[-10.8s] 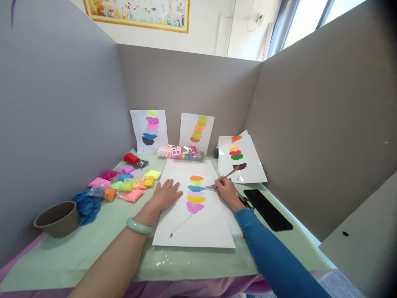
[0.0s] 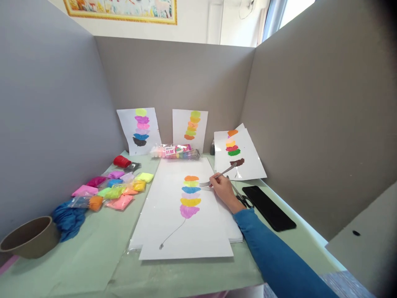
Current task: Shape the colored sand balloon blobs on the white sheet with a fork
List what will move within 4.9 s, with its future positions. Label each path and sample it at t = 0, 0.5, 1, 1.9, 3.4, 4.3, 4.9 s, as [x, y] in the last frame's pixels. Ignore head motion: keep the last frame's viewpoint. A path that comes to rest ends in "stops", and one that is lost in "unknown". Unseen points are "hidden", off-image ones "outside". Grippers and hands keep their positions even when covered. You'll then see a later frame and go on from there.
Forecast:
white sheet with colored balloon blobs and drawn string: [188, 208] [188, 208] [188, 208] [189, 207] [195, 221] [190, 205] [189, 204]

